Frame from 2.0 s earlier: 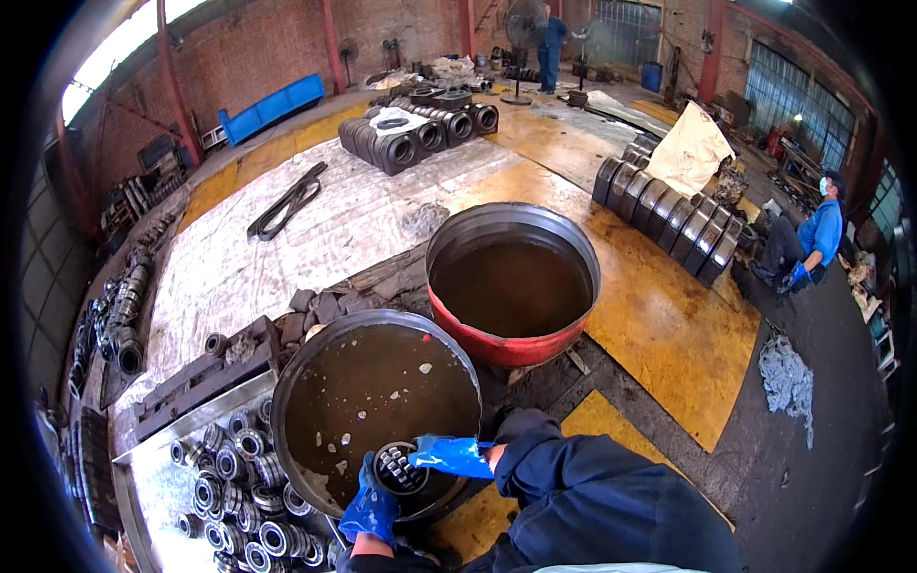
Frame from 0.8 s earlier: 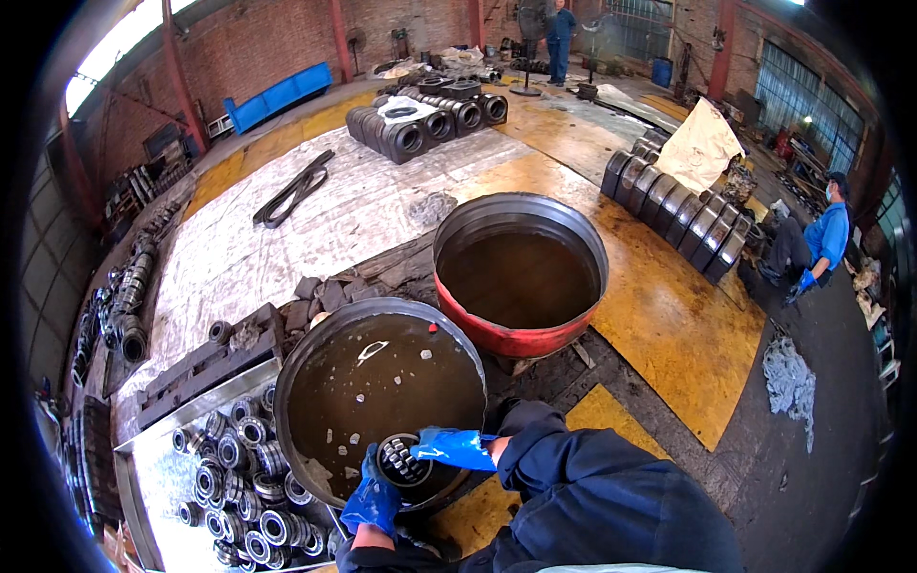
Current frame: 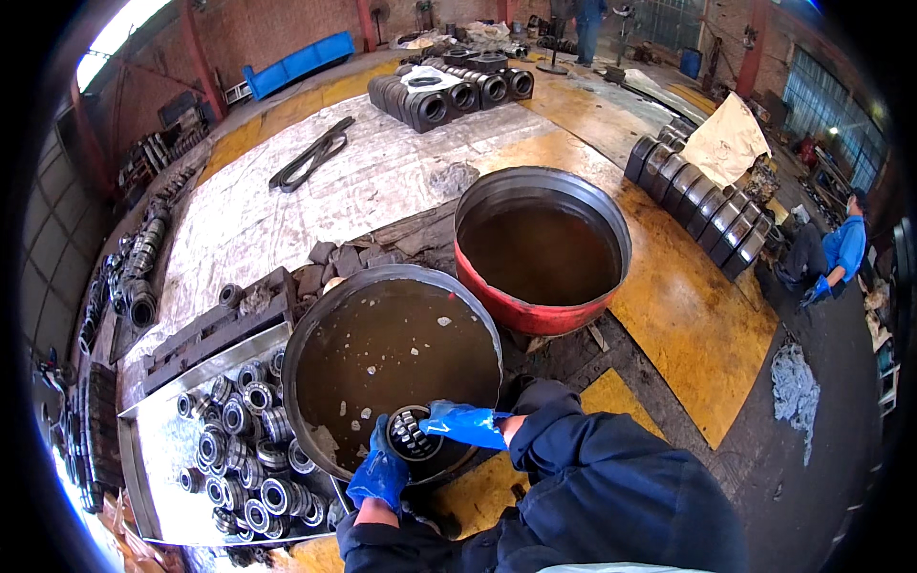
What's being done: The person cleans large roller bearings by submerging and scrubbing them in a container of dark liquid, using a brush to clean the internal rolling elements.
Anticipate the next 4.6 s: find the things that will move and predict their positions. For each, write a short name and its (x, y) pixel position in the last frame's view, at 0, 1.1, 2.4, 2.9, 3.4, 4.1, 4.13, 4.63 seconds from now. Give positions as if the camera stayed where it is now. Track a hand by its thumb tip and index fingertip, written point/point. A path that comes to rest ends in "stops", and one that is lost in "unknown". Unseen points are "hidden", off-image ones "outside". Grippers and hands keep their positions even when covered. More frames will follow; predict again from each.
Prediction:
left hand: (384, 416)/(407, 410) (387, 411)/(409, 410) (405, 427)/(403, 420) (410, 438)/(405, 425) (409, 434)/(402, 423) (418, 438)/(404, 425) (421, 437)/(407, 423) (377, 415)/(389, 412)

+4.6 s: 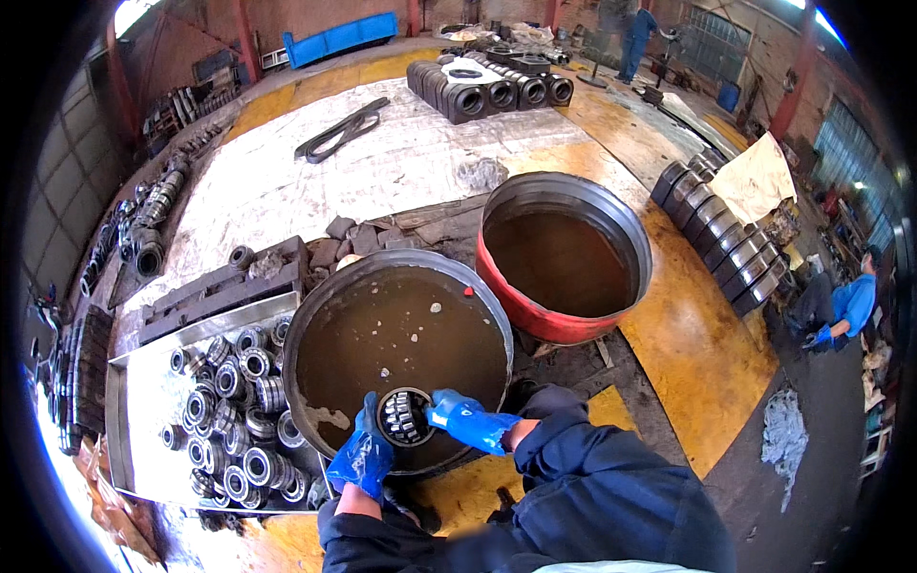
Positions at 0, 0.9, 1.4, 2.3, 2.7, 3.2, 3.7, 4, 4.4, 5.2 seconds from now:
left hand: (376, 399)/(388, 398) (369, 390)/(396, 382) (379, 394)/(403, 387) (379, 395)/(401, 390) (383, 396)/(405, 389) (405, 402)/(411, 407) (381, 393)/(404, 390) (388, 388)/(403, 387) (395, 404)/(403, 404) (371, 391)/(397, 388)
right hand: (428, 410)/(432, 411) (425, 406)/(427, 406) (424, 407)/(421, 405) (428, 406)/(426, 401) (428, 404)/(426, 399) (429, 403)/(435, 399) (430, 403)/(436, 398) (433, 406)/(439, 401) (432, 409)/(437, 407) (419, 385)/(407, 396)

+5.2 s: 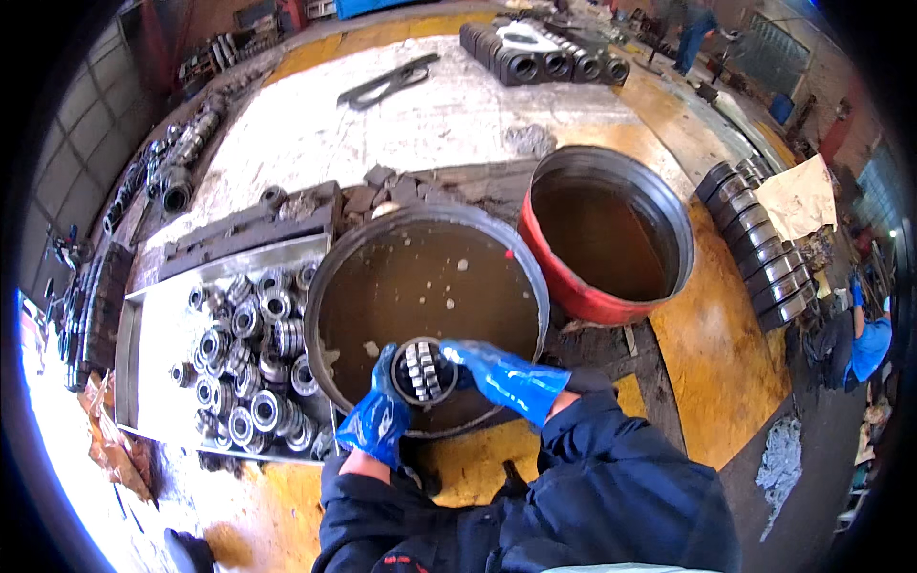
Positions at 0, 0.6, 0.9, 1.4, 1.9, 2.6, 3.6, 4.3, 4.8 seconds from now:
large steel roller bearing: (421, 371) (438, 360) (440, 362) (444, 358) (458, 359) (363, 333) (258, 334) stops
left hand: (395, 345)/(423, 346) (399, 339)/(427, 335) (400, 339)/(427, 337) (399, 335)/(428, 332) (423, 339)/(444, 346) (344, 355)/(341, 342) (298, 350)/(313, 340) (308, 351)/(325, 340) (322, 343)/(339, 337)
right hand: (447, 345)/(432, 355) (469, 328)/(451, 342) (474, 327)/(455, 340) (477, 324)/(460, 339) (478, 323)/(461, 337) (465, 352)/(460, 357) (472, 324)/(483, 309) (462, 293)/(469, 289) (480, 277)/(486, 266)

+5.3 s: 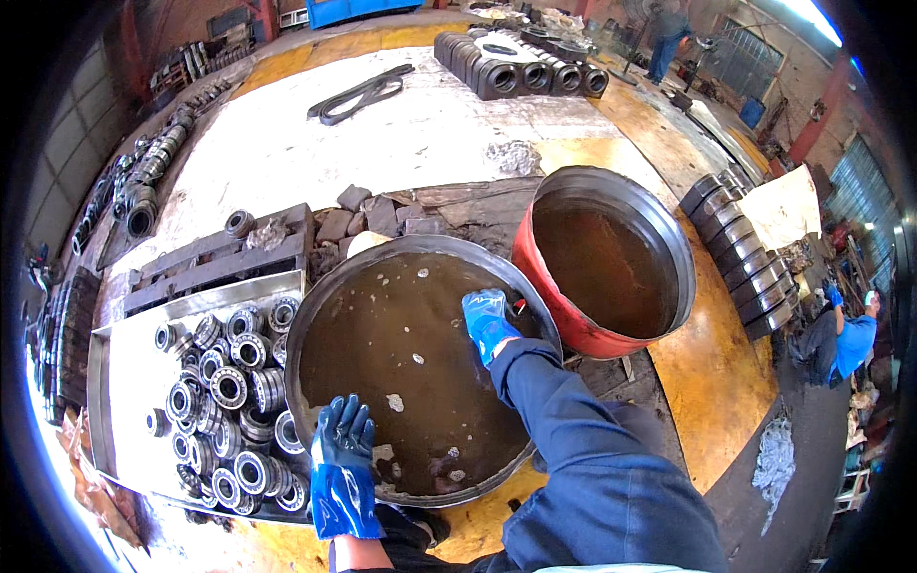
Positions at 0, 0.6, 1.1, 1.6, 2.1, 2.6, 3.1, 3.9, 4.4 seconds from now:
large steel roller bearing: hidden (471, 326) (474, 425) hidden hidden hidden hidden hidden hidden
left hand: (319, 410)/(337, 399) (347, 394)/(364, 388) (450, 433)/(434, 419) (436, 447)/(409, 430) (427, 444)/(408, 433) (426, 446)/(406, 435) (431, 443)/(413, 432) (433, 448)/(414, 435) (426, 451)/(408, 441)
right hand: (472, 309)/(471, 307) (469, 342)/(472, 343) (478, 412)/(468, 408) (440, 429)/(438, 423) (450, 432)/(447, 425) (451, 435)/(450, 431) (448, 402)/(448, 400) (460, 414)/(465, 410) (461, 422)/(464, 414)

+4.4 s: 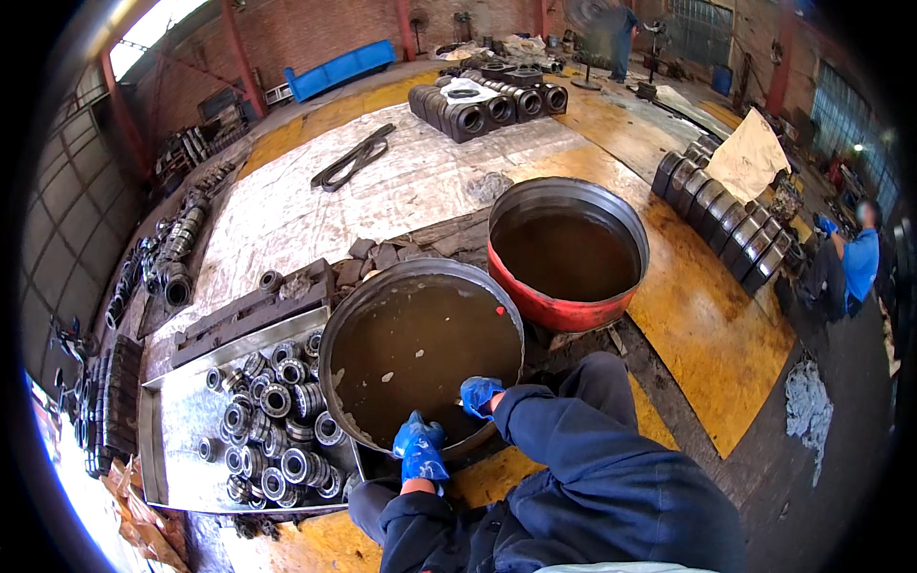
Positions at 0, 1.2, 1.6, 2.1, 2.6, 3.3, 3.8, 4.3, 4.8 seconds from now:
left hand: (434, 425)/(420, 421) (431, 429)/(419, 425) (456, 410)/(442, 402) (447, 414)/(433, 409) (441, 418)/(433, 416) (436, 420)/(431, 421) (432, 422)/(425, 423) (421, 426)/(411, 423) (423, 428)/(418, 426)
right hand: (464, 402)/(467, 397) (458, 410)/(466, 407) (484, 382)/(483, 380) (469, 384)/(466, 378) (470, 390)/(473, 385) (475, 388)/(480, 385) (467, 397)/(474, 398) (450, 394)/(452, 390) (456, 401)/(458, 396)

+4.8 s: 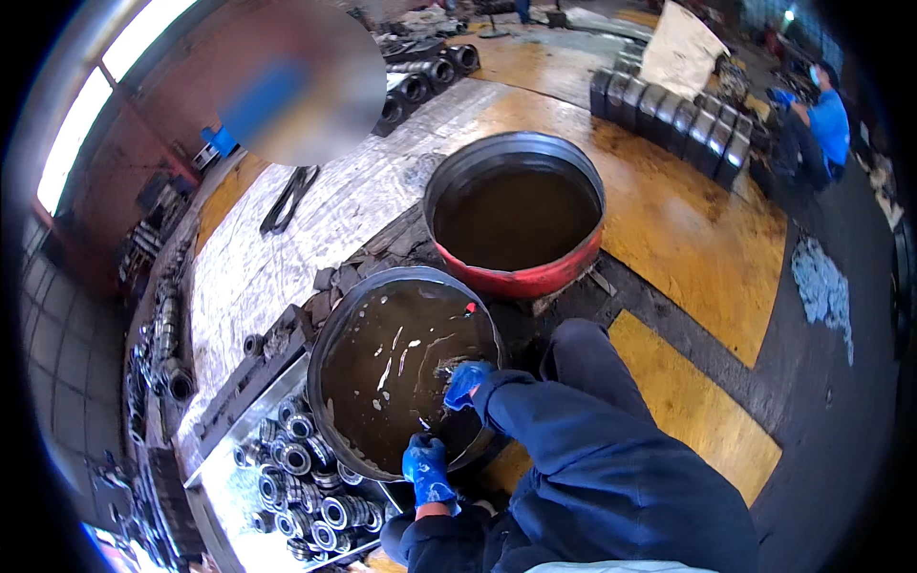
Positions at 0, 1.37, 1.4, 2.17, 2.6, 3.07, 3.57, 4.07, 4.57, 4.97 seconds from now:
left hand: (433, 440)/(429, 439) (442, 433)/(433, 433) (442, 433)/(433, 433) (448, 427)/(439, 427) (446, 422)/(439, 419) (441, 428)/(436, 427) (435, 434)/(429, 432) (432, 436)/(425, 437) (439, 434)/(430, 433) (436, 443)/(426, 442)
right hand: (458, 401)/(459, 395) (481, 388)/(479, 382) (480, 388)/(479, 380) (483, 377)/(483, 372) (477, 366)/(479, 372) (472, 379)/(470, 372) (471, 389)/(475, 387) (461, 393)/(465, 394) (475, 389)/(481, 387) (468, 395)/(473, 390)

